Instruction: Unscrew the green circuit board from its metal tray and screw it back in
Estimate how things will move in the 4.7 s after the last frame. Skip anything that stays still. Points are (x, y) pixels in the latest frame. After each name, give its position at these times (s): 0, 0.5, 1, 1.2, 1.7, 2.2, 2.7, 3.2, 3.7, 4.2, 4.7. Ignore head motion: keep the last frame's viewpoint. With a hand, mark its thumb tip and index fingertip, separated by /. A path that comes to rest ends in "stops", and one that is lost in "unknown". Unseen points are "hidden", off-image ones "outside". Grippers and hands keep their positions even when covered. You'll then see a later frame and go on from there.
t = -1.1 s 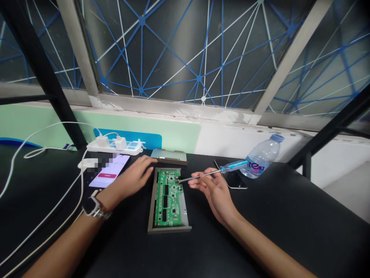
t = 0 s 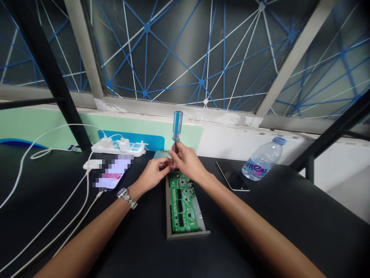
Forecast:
left hand: (174, 166)/(177, 165) (172, 168)/(175, 169) (173, 168)/(173, 169) (173, 168)/(173, 169) (174, 179)/(176, 170) (175, 170)/(179, 163) (174, 166)/(179, 164) (175, 166)/(175, 166) stops
right hand: (170, 151)/(171, 153) (170, 155)/(171, 157) (167, 142)/(181, 147) (168, 142)/(181, 148) (171, 143)/(181, 149) (171, 144)/(171, 148) (170, 143)/(181, 149) (171, 148)/(173, 150) (171, 155)/(171, 157) (171, 156)/(176, 156) (173, 159)/(170, 155)

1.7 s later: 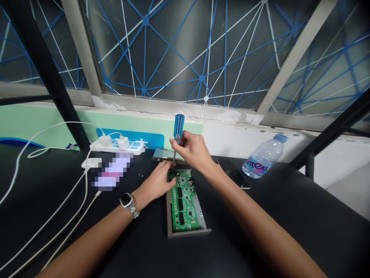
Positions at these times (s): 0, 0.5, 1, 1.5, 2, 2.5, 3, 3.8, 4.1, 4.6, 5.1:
left hand: (175, 177)/(177, 169) (176, 169)/(180, 161) (175, 164)/(180, 162) (176, 165)/(176, 164) (178, 162)/(177, 163) (176, 166)/(179, 162) (178, 164)/(179, 161) (174, 164)/(175, 164) (176, 163)/(174, 168) (181, 165)/(181, 165) (176, 164)/(174, 168)
right hand: (172, 141)/(182, 147) (172, 142)/(172, 146) (171, 141)/(182, 147) (172, 146)/(174, 148) (171, 153)/(171, 155) (172, 154)/(177, 154) (174, 157)/(171, 153) (173, 155)/(174, 154) (169, 157)/(168, 154) (171, 155)/(176, 155) (169, 156)/(168, 154)

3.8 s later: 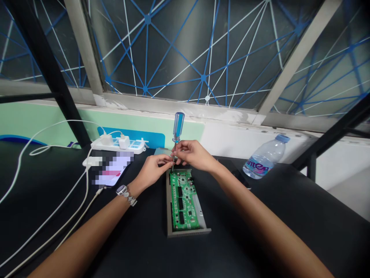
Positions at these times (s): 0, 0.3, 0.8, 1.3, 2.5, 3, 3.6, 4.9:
blue-handled screwdriver: (176, 140) (175, 140) (179, 140) (176, 141) (186, 135) (221, 168) (220, 173) (222, 171)
small silver screw: hidden hidden hidden hidden (173, 169) (179, 180) (178, 181) hidden
left hand: (175, 163)/(176, 163) (177, 162)/(175, 167) (181, 164)/(181, 164) (176, 163)/(174, 167) (171, 161)/(173, 162) (174, 184)/(175, 181) (175, 181)/(176, 184) (143, 174)/(144, 176)
right hand: (173, 154)/(174, 154) (169, 156)/(168, 153) (171, 154)/(176, 154) (169, 155)/(169, 153) (176, 147)/(177, 152) (202, 171)/(209, 170) (203, 174)/(209, 174) (206, 171)/(209, 173)

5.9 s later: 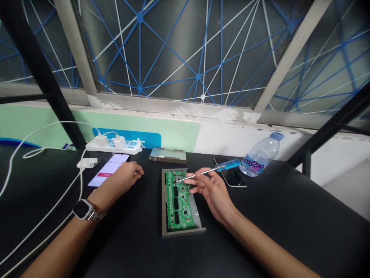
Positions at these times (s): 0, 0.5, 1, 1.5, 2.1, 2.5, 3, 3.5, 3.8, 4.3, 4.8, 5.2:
blue-handled screwdriver: (214, 169) (216, 169) (214, 166) (205, 185) (197, 178) (197, 178) (197, 178) (197, 178) (200, 188) (217, 168) (250, 147) (236, 153)
metal tray with green circuit board: (180, 202) (180, 202) (181, 202) (180, 202) (175, 200) (177, 201) (179, 201) (179, 201) (178, 201) (186, 204) (181, 222) (182, 211)
left hand: (138, 174)/(142, 176) (137, 176)/(141, 176) (169, 182)/(160, 176) (168, 178)/(165, 164) (163, 175)/(162, 170) (162, 175)/(163, 171) (165, 175)/(164, 171) (165, 174)/(163, 169) (155, 191)/(168, 187) (174, 220)/(172, 204) (198, 184)/(199, 181) (182, 174)/(183, 177)
right hand: (197, 171)/(200, 173) (197, 172)/(200, 173) (203, 169)/(209, 177) (203, 187)/(206, 191) (172, 190)/(178, 192) (169, 189)/(175, 193) (172, 188)/(177, 194) (173, 187)/(179, 193) (196, 179)/(204, 183) (210, 161)/(214, 168) (229, 150)/(234, 155) (217, 157)/(217, 160)

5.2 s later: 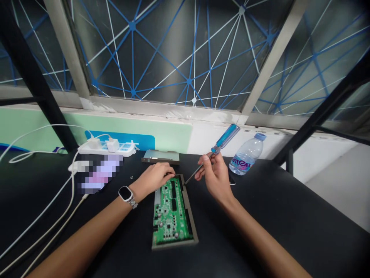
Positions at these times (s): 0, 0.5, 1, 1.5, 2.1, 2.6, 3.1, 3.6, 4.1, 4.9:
blue-handled screwdriver: (213, 151) (175, 137) (171, 143) (170, 143) (169, 142) (168, 143) (167, 143) (170, 143) stops
left hand: (173, 174)/(174, 176) (171, 163)/(177, 163) (173, 168)/(178, 167) (172, 169)/(176, 170) (173, 169)/(176, 170) (173, 169)/(175, 170) (173, 168)/(177, 165) (174, 167)/(177, 167) (171, 167)/(175, 167) (175, 166)/(175, 169)
right hand: (204, 156)/(204, 160) (172, 142)/(176, 138) (169, 149)/(170, 146) (168, 149)/(172, 147) (169, 142)/(178, 151) (170, 143)/(177, 151) (170, 144)/(173, 150) (170, 144)/(179, 152) (167, 151)/(171, 151) (167, 153)/(166, 156)

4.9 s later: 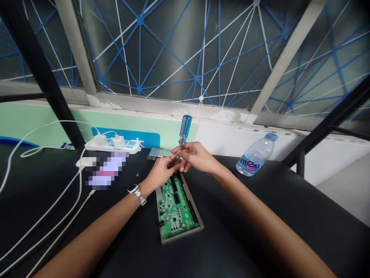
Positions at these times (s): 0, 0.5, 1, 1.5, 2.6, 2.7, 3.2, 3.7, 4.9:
blue-handled screwdriver: (182, 142) (182, 141) (180, 143) (182, 141) (182, 141) (181, 141) (201, 140) (213, 169) (212, 173)
left hand: (182, 165)/(182, 168) (180, 166)/(181, 165) (182, 166)/(182, 170) (180, 166)/(180, 166) (180, 166)/(180, 166) (179, 166)/(179, 166) (172, 170)/(175, 169) (170, 185)/(171, 186) (170, 180)/(171, 183)
right hand: (174, 152)/(173, 155) (175, 154)/(179, 155) (171, 154)/(172, 156) (175, 156)/(179, 155) (176, 156)/(177, 155) (176, 157)/(177, 156) (189, 153)/(191, 153) (197, 170)/(205, 170) (197, 172)/(204, 173)

